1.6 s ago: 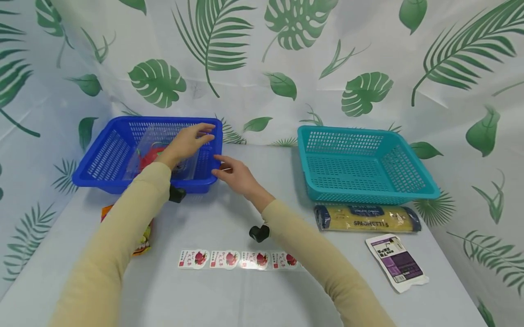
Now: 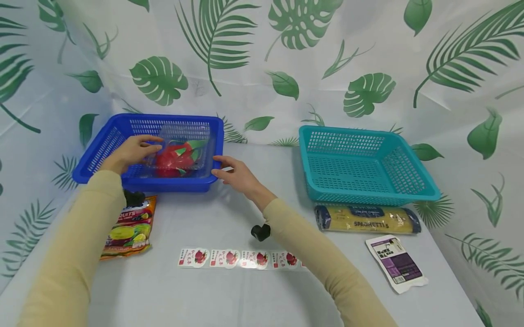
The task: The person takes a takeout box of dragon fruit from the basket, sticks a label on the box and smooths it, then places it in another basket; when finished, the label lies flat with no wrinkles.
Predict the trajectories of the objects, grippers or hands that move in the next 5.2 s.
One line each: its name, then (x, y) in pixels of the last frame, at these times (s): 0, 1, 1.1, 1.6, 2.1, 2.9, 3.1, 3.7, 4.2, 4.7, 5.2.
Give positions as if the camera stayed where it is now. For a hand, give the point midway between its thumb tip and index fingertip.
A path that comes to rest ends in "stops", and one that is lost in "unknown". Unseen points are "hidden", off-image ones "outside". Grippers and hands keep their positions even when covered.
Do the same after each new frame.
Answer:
clear plastic box of dragon fruit: (180, 153) (181, 153) (181, 153) (182, 152) (182, 150) (194, 120) (202, 120) (232, 124) (246, 141) (254, 157) (260, 167)
left hand: (172, 144) (175, 145) (175, 145) (176, 146) (174, 141) (181, 108) (189, 105) (223, 114) (238, 132) (248, 149) (256, 161)
right hand: (222, 164) (222, 164) (222, 164) (222, 164) (222, 164) (237, 127) (238, 120) (266, 120) (280, 136) (288, 151) (291, 162)

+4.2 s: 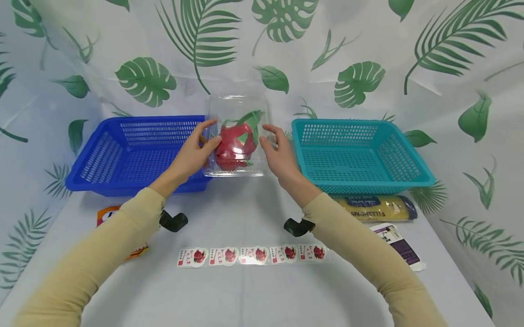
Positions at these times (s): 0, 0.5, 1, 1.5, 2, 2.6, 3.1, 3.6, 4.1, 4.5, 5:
clear plastic box of dragon fruit: (236, 138) (245, 154) (252, 164) (254, 173) (255, 174) (256, 173) stops
left hand: (228, 129) (239, 146) (248, 158) (250, 167) stops
right hand: (271, 131) (279, 146) (284, 157) (285, 167) stops

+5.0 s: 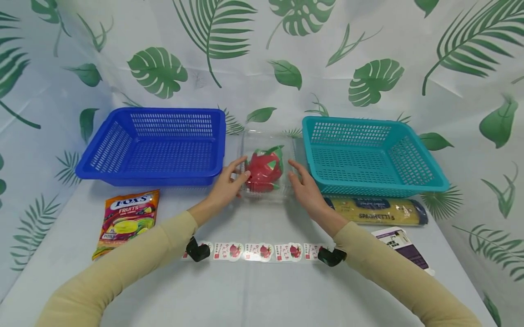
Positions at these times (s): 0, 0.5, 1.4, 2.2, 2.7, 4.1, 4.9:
left hand: (257, 164) (257, 165) (255, 165) (258, 220) (279, 253) (306, 252) (306, 252)
right hand: (297, 166) (299, 166) (299, 167) (334, 223) (341, 251) (335, 253) (336, 252)

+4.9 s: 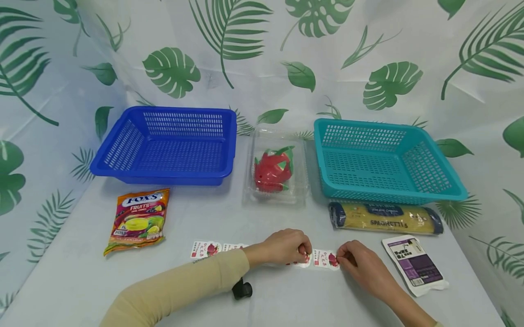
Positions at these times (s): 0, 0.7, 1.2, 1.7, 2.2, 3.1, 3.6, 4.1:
white dragon fruit label sticker: (327, 259) (327, 260) (328, 258) (328, 258) (334, 251) (329, 248) (324, 247) (319, 233)
left hand: (315, 257) (315, 257) (315, 257) (315, 257) (315, 256) (329, 247) (327, 244) (326, 231)
right hand: (346, 258) (346, 258) (345, 251) (343, 252) (349, 246) (337, 235) (335, 231) (332, 224)

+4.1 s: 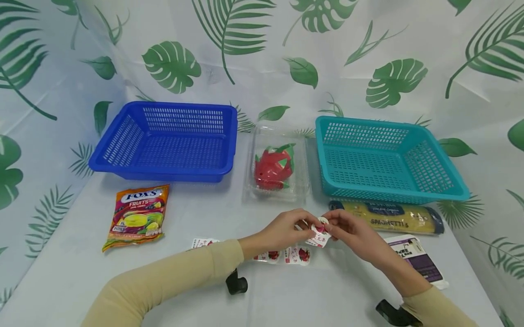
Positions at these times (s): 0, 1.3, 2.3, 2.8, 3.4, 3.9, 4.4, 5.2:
white dragon fruit label sticker: (319, 233) (309, 196) (281, 148) (280, 149) stops
left hand: (326, 230) (316, 197) (288, 149) stops
right hand: (332, 223) (321, 195) (294, 149) stops

